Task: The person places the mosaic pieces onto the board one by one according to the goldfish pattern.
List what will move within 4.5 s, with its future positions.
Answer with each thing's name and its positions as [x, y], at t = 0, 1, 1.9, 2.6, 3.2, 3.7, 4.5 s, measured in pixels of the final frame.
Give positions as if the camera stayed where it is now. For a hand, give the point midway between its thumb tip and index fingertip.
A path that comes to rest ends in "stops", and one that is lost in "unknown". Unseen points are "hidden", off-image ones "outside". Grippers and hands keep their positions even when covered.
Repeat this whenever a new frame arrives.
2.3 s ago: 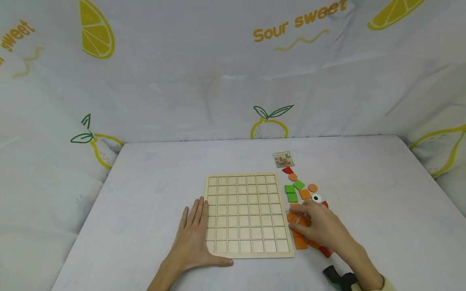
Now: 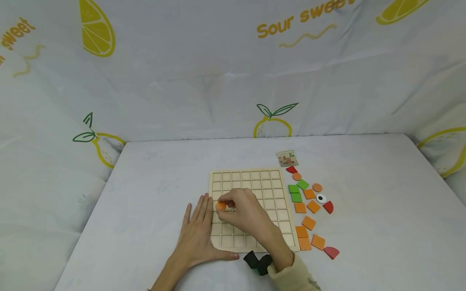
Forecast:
right hand: [224, 210] [220, 216] [218, 215] [224, 209] [293, 171] [301, 175] [300, 174]

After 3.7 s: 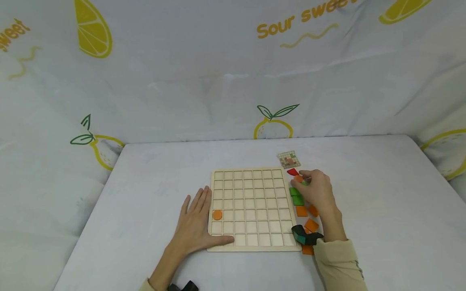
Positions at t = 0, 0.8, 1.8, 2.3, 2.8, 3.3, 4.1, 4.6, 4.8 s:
orange round mosaic piece: [298, 179] [296, 176] [288, 174] [273, 175] [250, 178] [227, 187] [217, 192] stops
right hand: [302, 178] [301, 176] [293, 174] [277, 175] [253, 178] [229, 189] [220, 193] stops

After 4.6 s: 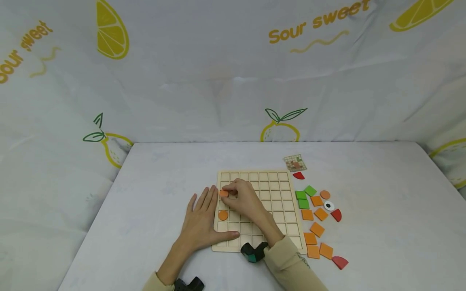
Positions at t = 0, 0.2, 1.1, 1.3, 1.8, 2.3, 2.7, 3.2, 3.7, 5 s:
right hand: [227, 194] [227, 195] [227, 195] [227, 193] [252, 186] [306, 189] [328, 188] [334, 198] [330, 195] [332, 193]

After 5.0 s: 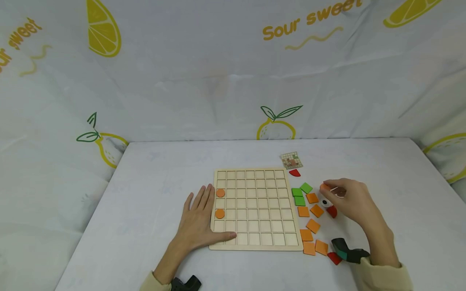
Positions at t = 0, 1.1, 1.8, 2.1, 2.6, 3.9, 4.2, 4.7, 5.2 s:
orange round mosaic piece: [324, 188] [297, 192] [255, 204] [240, 213] [229, 223] stops
right hand: [327, 190] [299, 195] [257, 207] [241, 216] [230, 226] [232, 228] stops

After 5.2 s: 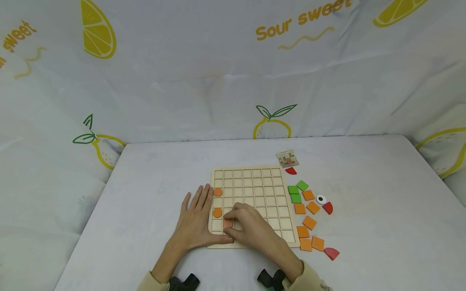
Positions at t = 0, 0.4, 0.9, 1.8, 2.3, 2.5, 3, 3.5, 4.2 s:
right hand: [229, 228] [232, 221] [253, 223] [315, 220] [328, 238] [330, 252] [336, 257] [334, 253] [337, 250]

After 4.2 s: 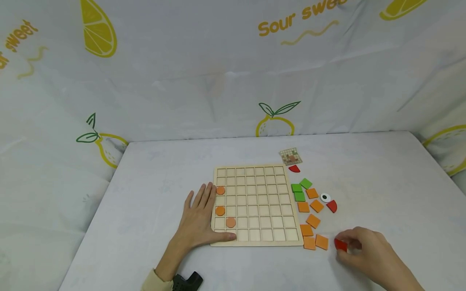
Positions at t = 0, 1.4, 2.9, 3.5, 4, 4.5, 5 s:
red quarter-circle mosaic piece: [340, 245] [262, 213] [243, 220] stops
right hand: [342, 249] [265, 218] [244, 223] [245, 223] [247, 225] [247, 223] [263, 204]

